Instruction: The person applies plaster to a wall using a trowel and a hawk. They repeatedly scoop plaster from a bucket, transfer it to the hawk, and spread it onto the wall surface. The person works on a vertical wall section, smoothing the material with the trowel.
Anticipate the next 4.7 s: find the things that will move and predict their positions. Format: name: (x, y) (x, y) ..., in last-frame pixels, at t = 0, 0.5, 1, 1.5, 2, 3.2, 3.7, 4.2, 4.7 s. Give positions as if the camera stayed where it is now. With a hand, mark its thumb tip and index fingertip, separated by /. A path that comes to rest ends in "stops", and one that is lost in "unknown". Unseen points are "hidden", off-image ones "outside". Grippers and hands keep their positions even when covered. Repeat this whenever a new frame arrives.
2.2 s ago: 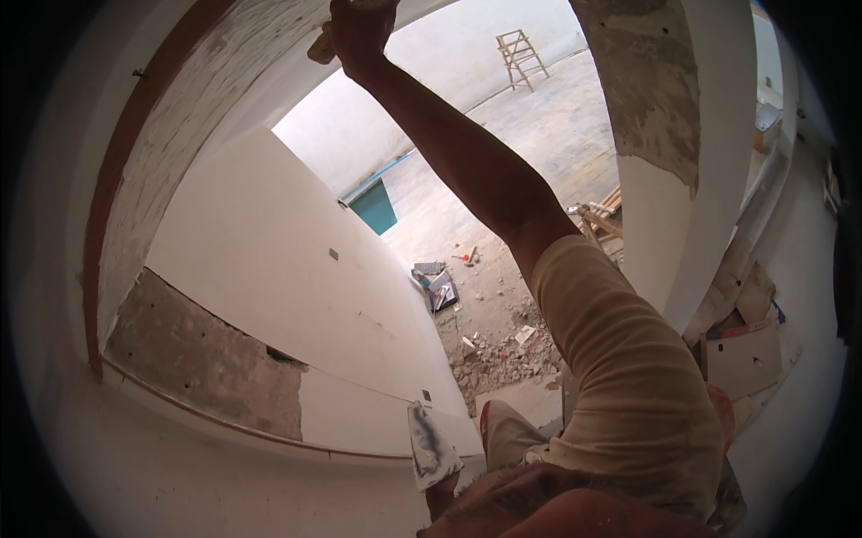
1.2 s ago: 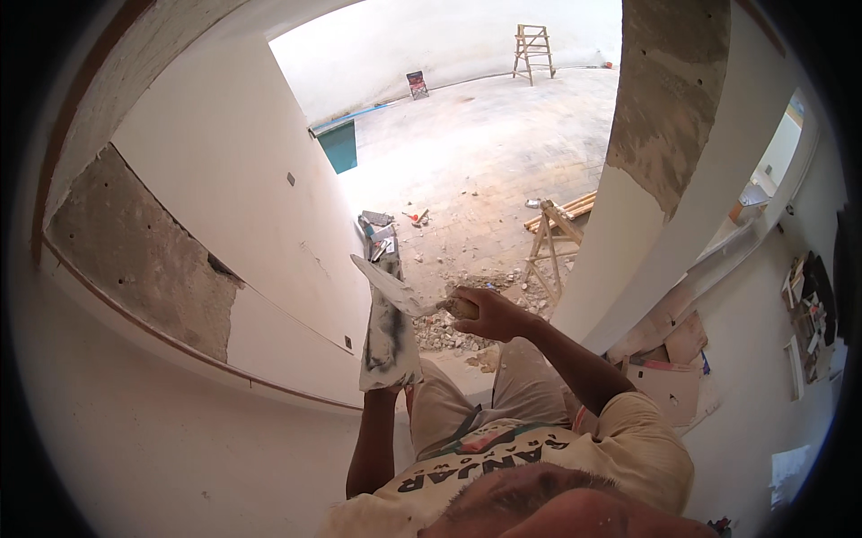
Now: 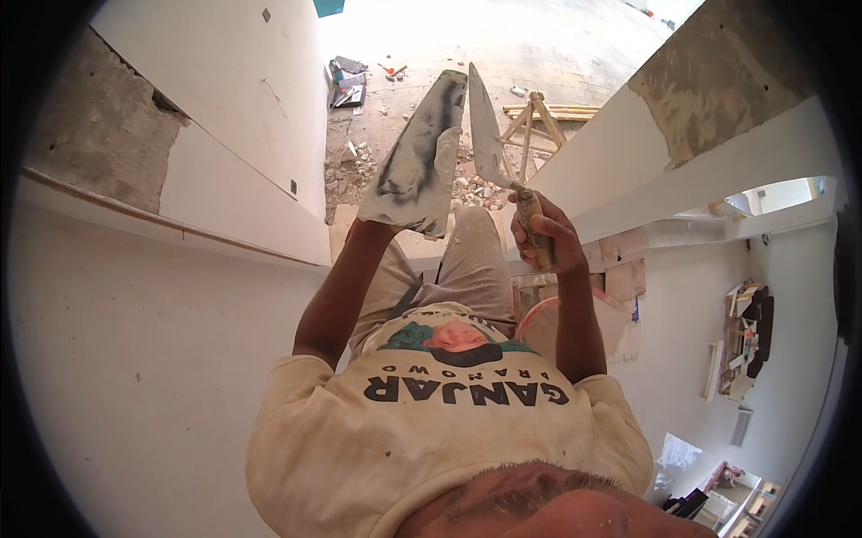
pointed steel trowel with wooden handle: (498, 168) (494, 213) (532, 156) (518, 175) (494, 206) hidden hidden hidden hidden
flat rectangular metal plastering hawk: (420, 159) (383, 144) (410, 163) (411, 175) (418, 168) hidden hidden hidden hidden
left hand: (416, 168)/(424, 141) (408, 141)/(399, 120) (414, 167)/(412, 143) (414, 187)/(426, 166) (400, 162)/(426, 160) unknown
right hand: (539, 216)/(511, 198) (528, 250)/(513, 246) (542, 207)/(550, 182) (543, 213)/(542, 188) (522, 248)/(521, 218) unknown

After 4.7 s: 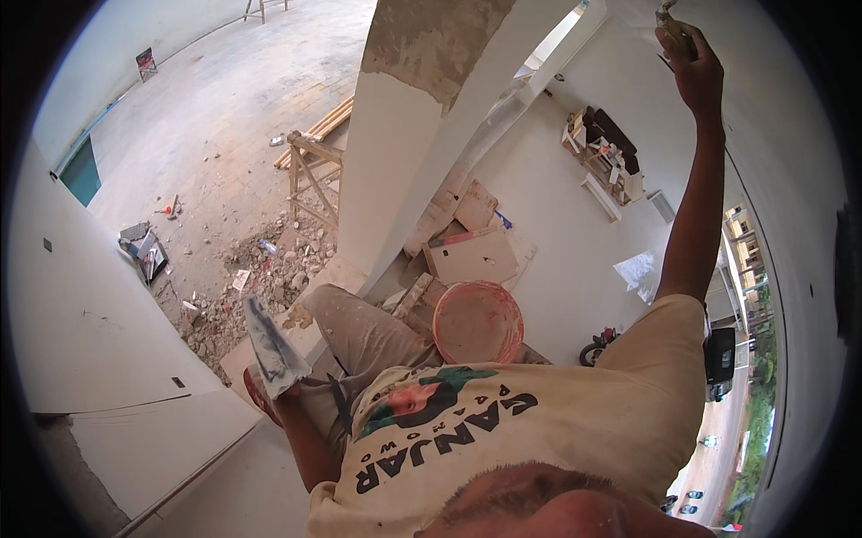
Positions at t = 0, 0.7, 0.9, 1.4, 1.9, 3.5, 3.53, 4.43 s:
pointed steel trowel with wooden handle: (665, 13) (507, 318) (498, 312) (482, 336) (474, 322) (477, 348) (477, 347) (485, 334)
flat rectangular metal plastering hawk: hidden hidden hidden (412, 304) (429, 303) (413, 292) (413, 293) (438, 312)
right hand: (659, 37)/(667, 30) (525, 329)/(532, 323) (510, 324)/(514, 322) (507, 345)/(503, 342) (495, 340)/(494, 340) (506, 372)/(498, 369) (507, 372)/(499, 369) (481, 385)/(494, 362)

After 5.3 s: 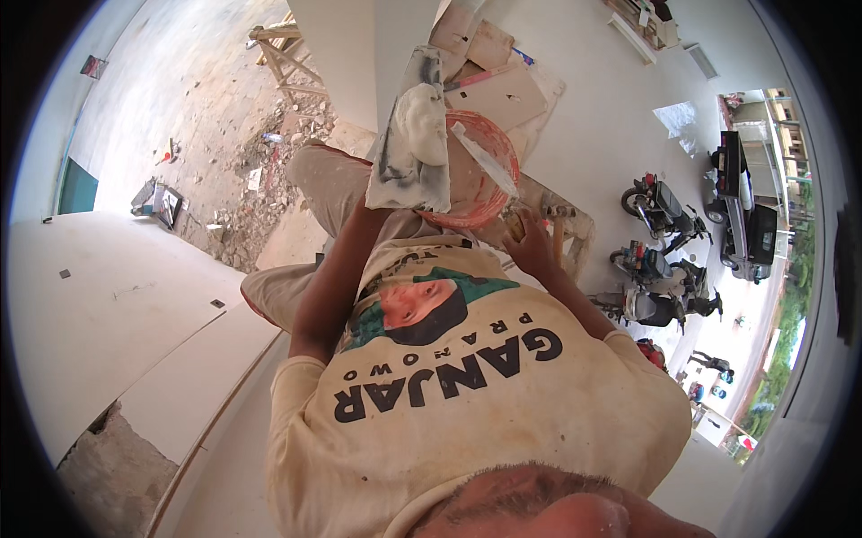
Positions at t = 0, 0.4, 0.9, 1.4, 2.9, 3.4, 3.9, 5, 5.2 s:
pointed steel trowel with wooden handle: (501, 178) (500, 146) (455, 100) (472, 125) (541, 74) (496, 101) (494, 99) hidden hidden
flat rectangular metal plastering hawk: (414, 137) (408, 141) (420, 144) (413, 127) (402, 122) (405, 129) (406, 125) hidden hidden
left hand: (406, 160)/(406, 132) (394, 150)/(404, 129) (407, 155)/(413, 132) (394, 139)/(402, 113) (355, 128)/(377, 106) (362, 125)/(381, 101) (366, 124)/(382, 97) unknown
right hand: (507, 237)/(518, 211) (507, 215)/(515, 188) (457, 158)/(469, 133) (470, 180)/(482, 159) (557, 129)/(566, 102) (531, 134)/(527, 103) (530, 138)/(526, 105) unknown

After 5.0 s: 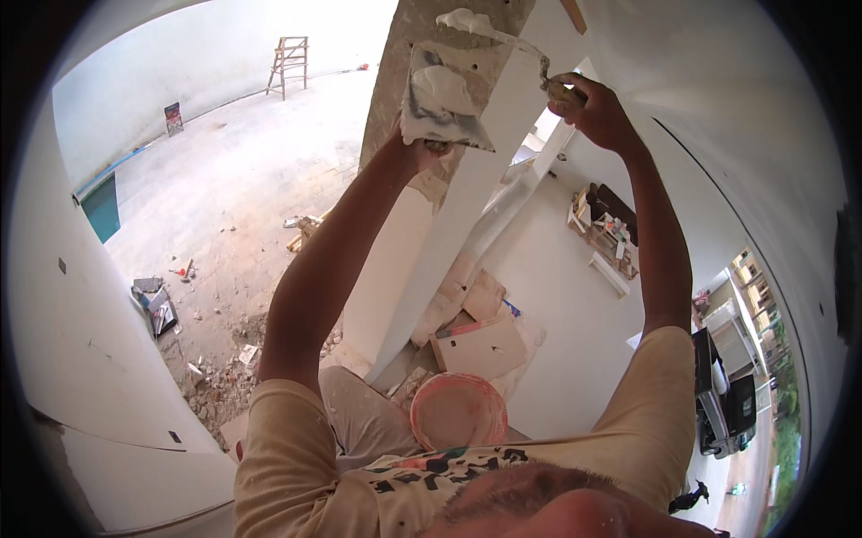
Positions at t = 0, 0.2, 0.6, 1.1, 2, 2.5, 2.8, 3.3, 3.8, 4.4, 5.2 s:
pointed steel trowel with wooden handle: (523, 48) outside (582, 4) (549, 29) (472, 94) (496, 33) outside (570, 12) (539, 11) (500, 156) (507, 145)
flat rectangular metal plastering hawk: (442, 102) (473, 28) (487, 17) (452, 36) (427, 106) (440, 87) (470, 30) (485, 31) (468, 40) (428, 58) (398, 82)
left hand: (427, 94)/(442, 95) (460, 22)/(466, 28) (453, 11)/(455, 21) (433, 28)/(443, 31) (421, 95)/(433, 90) (429, 75)/(447, 72) (460, 32)/(466, 37) (461, 24)/(465, 30) (454, 37)/(465, 40) (415, 54)/(423, 53) (388, 78)/(395, 76)
right hand: (549, 104)/(554, 83) (551, 7)/(556, 7) (574, 20)/(582, 17) (552, 66)/(560, 54) (510, 134)/(507, 110) (523, 75)/(527, 53) (539, 2)/outside (574, 38)/(587, 26) (545, 47)/(557, 36) (503, 192)/(512, 179) (505, 186)/(516, 172)

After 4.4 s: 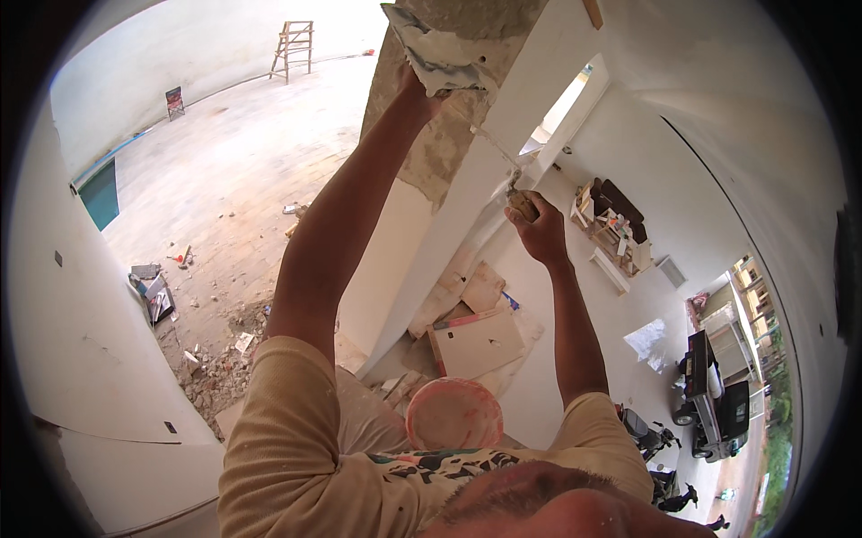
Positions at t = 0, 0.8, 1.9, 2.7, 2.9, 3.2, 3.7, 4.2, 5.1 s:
pointed steel trowel with wooden handle: (509, 167) (518, 156) (489, 179) (490, 180) (473, 199) (455, 213) (460, 228) (479, 198) (459, 226)
flat rectangular metal plastering hawk: (434, 54) (399, 79) (382, 97) (384, 112) (386, 112) (383, 113) (376, 113) (380, 121) (386, 153)
left hand: (420, 49)/(428, 47) (388, 75)/(397, 72) (375, 95)/(381, 88) (377, 112)/(387, 103) (380, 111)/(388, 104) (376, 111)/(388, 104) (361, 114)/(376, 106) (366, 122)/(379, 113) (383, 156)/(383, 150)
right hand: (510, 207)/(521, 192) (513, 202)/(526, 185) (496, 236)/(506, 219) (492, 235)/(498, 222) (480, 244)/(473, 243) (473, 256)/(458, 257) (487, 272)/(468, 274) (496, 245)/(486, 244) (487, 265)/(477, 267)

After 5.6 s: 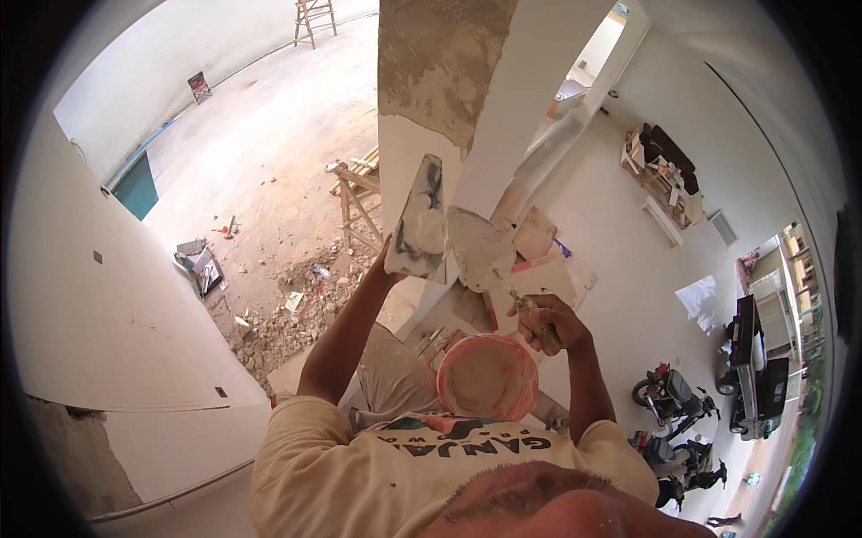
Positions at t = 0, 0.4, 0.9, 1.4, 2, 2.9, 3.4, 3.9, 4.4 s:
pointed steel trowel with wooden handle: (496, 269) (465, 268) (473, 262) outside outside outside outside outside outside
flat rectangular metal plastering hawk: (420, 223) (431, 256) (364, 220) (338, 259) (325, 291) (333, 303) (335, 305) (330, 309) (333, 313)
left hand: (410, 222)/(428, 216) (441, 283)/(447, 248) (359, 228)/(366, 209) (350, 278)/(337, 249) (338, 311)/(321, 287) (329, 326)/(329, 302) (329, 325)/(331, 307) (343, 330)/(332, 310) (328, 340)/(330, 319)
right hand: (532, 312)/(512, 313) (480, 315)/(488, 293) (486, 304)/(496, 281) outside outside outside outside outside outside

